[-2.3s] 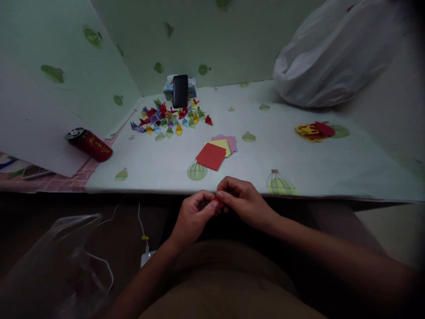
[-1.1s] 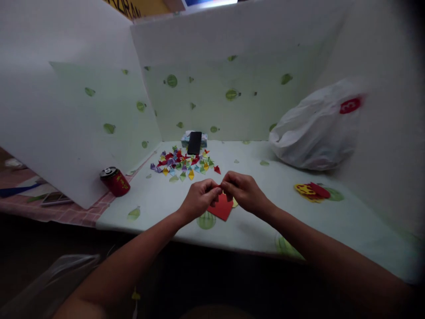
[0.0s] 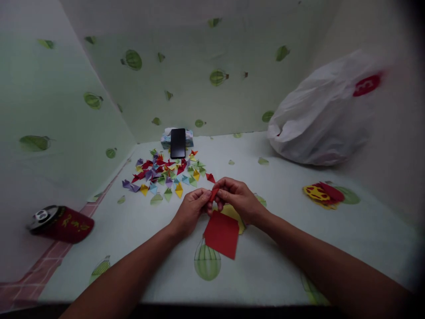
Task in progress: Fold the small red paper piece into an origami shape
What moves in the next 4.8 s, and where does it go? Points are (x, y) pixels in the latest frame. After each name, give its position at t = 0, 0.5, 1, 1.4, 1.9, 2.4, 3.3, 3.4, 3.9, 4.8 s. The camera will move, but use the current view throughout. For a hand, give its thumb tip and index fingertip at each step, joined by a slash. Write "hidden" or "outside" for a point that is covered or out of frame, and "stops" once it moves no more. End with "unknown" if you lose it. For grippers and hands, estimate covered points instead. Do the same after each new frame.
small folded red paper: (214, 193) (212, 197) (213, 196) (212, 196) (214, 197) (214, 201) stops
left hand: (213, 190)/(213, 200) (216, 193)/(217, 201) (215, 193)/(217, 202) (214, 193)/(216, 202) (214, 194)/(215, 204) (215, 196)/(212, 201) stops
right hand: (214, 191)/(214, 191) (214, 192)/(214, 191) (215, 191)/(214, 191) (215, 192)/(213, 192) (216, 193)/(215, 193) (215, 196)/(217, 198) (212, 196)/(219, 200) (213, 196)/(220, 201) (212, 196)/(219, 202) (216, 193)/(223, 201)

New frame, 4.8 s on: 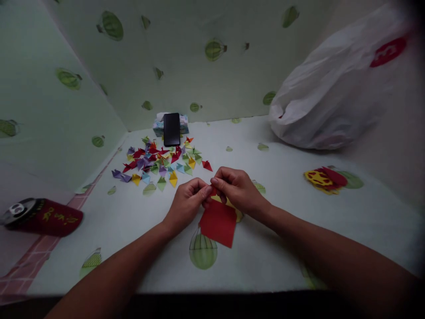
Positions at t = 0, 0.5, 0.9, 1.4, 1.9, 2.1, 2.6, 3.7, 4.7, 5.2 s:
small folded red paper: (211, 190) (212, 189) (212, 189) (206, 178) (206, 180) (206, 180) (206, 181) (208, 181) stops
left hand: (213, 185)/(210, 195) (215, 188)/(211, 196) (212, 185)/(211, 195) (208, 180)/(205, 183) (206, 179)/(203, 181) (207, 179)/(202, 179) (208, 181)/(204, 180) (209, 183)/(207, 182) (205, 183)/(205, 186) (205, 184)/(205, 186)
right hand: (211, 180)/(219, 189) (209, 180)/(218, 190) (210, 179)/(218, 190) (209, 179)/(213, 184) (213, 181)/(214, 183) (213, 180)/(214, 181) (210, 184)/(210, 185) (211, 182)/(208, 183) (209, 185)/(212, 190) (209, 182)/(211, 189)

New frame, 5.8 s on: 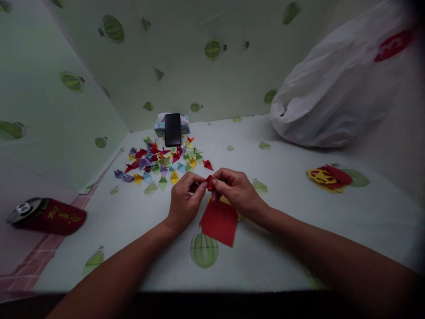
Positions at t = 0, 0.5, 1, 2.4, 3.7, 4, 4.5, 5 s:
right hand: (210, 182)/(212, 187) (209, 182)/(212, 188) (209, 179)/(213, 184) (210, 180)/(213, 184) (213, 182)/(216, 185) (214, 178)/(219, 181) (210, 178)/(213, 181) (209, 181)/(211, 187)

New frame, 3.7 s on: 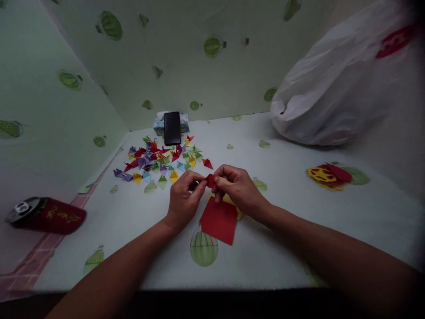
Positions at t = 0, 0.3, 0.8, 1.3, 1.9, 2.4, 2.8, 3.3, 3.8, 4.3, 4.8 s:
left hand: (205, 182)/(206, 185) (202, 179)/(203, 179) (204, 180)/(206, 182) (204, 181)/(207, 182) (204, 182)/(206, 184) (205, 181)/(207, 183) (205, 182)/(207, 183) (203, 183)/(205, 188) (205, 187)/(207, 193) (207, 185)/(210, 189) (206, 180)/(202, 176)
right hand: (213, 181)/(216, 184) (214, 177)/(219, 180) (210, 176)/(213, 180) (209, 179)/(211, 186) (209, 180)/(212, 187) (209, 180)/(212, 186) (209, 181)/(212, 187) (214, 178)/(218, 182) (212, 181)/(215, 182) (213, 179)/(220, 180) (214, 191)/(217, 193)

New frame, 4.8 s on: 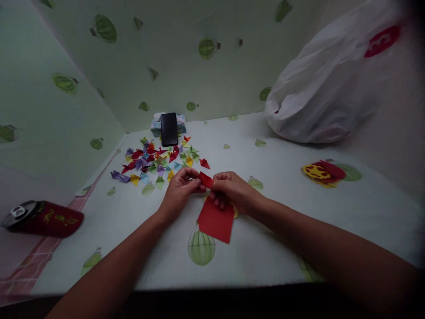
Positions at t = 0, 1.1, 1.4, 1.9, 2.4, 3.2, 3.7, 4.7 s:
small folded red paper: (207, 181) (204, 191) (205, 192) stops
left hand: (203, 179)/(198, 176) (205, 183)/(203, 184) (205, 184)/(202, 185) (207, 185)/(204, 187) (207, 189)/(204, 189) (208, 190)/(205, 191) (209, 191)/(206, 194) (209, 186)/(207, 191)
right hand: (210, 191)/(213, 193) (203, 184)/(209, 186) (202, 184)/(209, 186) (204, 185)/(210, 185) stops

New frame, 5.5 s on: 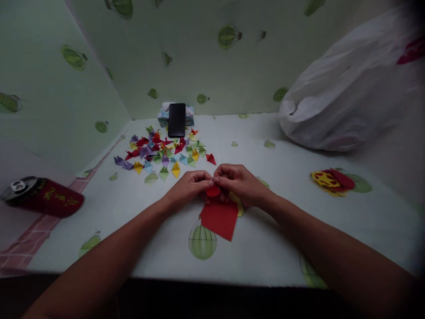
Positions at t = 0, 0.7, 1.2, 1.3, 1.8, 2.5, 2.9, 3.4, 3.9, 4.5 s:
left hand: (217, 183)/(212, 187) (215, 180)/(211, 182) (214, 177)/(212, 175) (213, 176)/(211, 175) (216, 178)/(213, 180) (216, 179)/(214, 183) (217, 181)/(216, 184) (215, 180)/(213, 185) (214, 178)/(212, 179) (211, 177)/(210, 180)

